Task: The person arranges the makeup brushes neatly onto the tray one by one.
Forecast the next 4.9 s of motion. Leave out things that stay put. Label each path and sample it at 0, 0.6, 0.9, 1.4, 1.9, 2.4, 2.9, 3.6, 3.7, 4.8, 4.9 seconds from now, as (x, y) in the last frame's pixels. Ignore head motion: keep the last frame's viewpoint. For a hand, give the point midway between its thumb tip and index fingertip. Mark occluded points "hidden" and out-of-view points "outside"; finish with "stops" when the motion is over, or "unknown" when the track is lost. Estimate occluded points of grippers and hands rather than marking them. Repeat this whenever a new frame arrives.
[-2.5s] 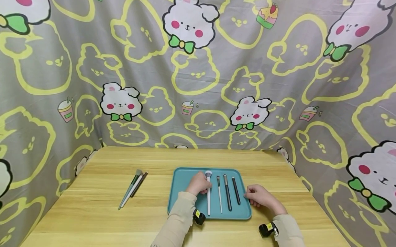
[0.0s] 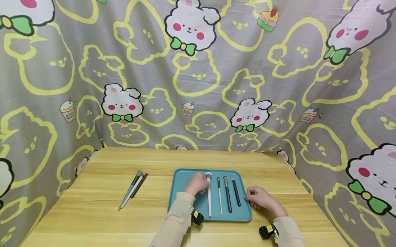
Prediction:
left hand: (207, 187) (200, 182) (197, 179) (184, 178) (170, 176) (153, 174) (146, 177) (141, 181) (142, 181) (146, 184) (146, 184)

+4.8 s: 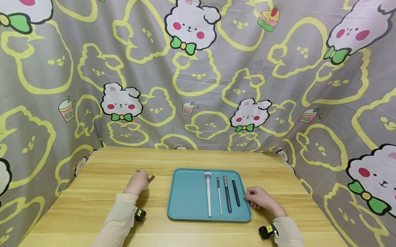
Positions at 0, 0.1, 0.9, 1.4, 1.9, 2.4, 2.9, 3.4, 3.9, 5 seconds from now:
slim black makeup brush: (144, 186) (144, 186) (147, 184) (149, 182) (157, 179) (169, 178) (180, 181) (190, 186) (194, 189) (200, 194)
left hand: (145, 184) (146, 184) (146, 183) (151, 180) (158, 176) (170, 175) (182, 176) (190, 182) (192, 186) (200, 193)

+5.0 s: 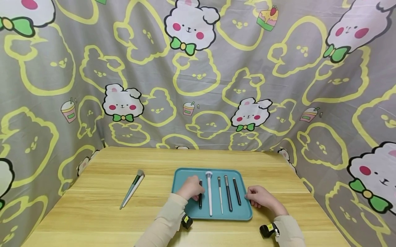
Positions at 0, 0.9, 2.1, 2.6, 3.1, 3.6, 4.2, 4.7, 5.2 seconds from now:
left hand: (201, 192) (201, 190) (201, 189) (201, 189) (201, 188) (201, 188) (200, 187) (198, 189) (194, 183)

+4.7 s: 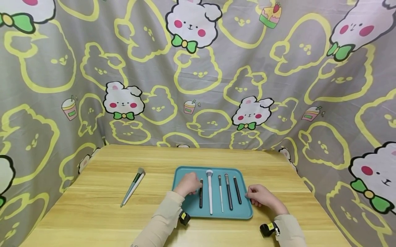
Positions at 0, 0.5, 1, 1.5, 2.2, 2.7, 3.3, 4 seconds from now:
left hand: (198, 187) (194, 182) (187, 176) (175, 174) (156, 169) (143, 169) (137, 179) (135, 181)

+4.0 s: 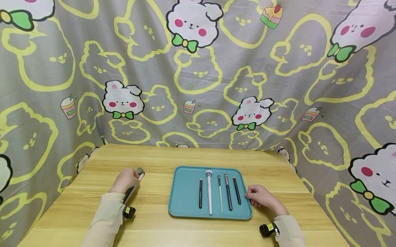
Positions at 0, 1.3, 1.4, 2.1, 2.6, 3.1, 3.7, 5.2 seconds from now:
slim white makeup brush: (134, 188) (138, 188) (139, 188) (139, 187) (140, 185) (141, 184) (148, 182) (179, 179)
left hand: (134, 182) (140, 186) (141, 185) (142, 184) (144, 181) (145, 179) (151, 176) (181, 172)

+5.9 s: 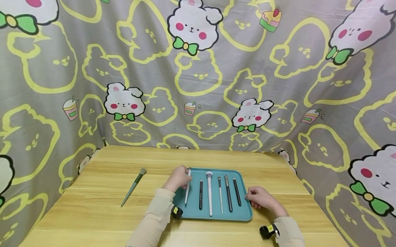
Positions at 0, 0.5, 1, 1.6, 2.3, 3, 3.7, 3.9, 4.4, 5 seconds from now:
slim white makeup brush: (188, 186) (192, 191) (192, 193) stops
left hand: (190, 178) (192, 182) (192, 186) (192, 188) (192, 189) (192, 189) (192, 188) (192, 188) (190, 187) (191, 179)

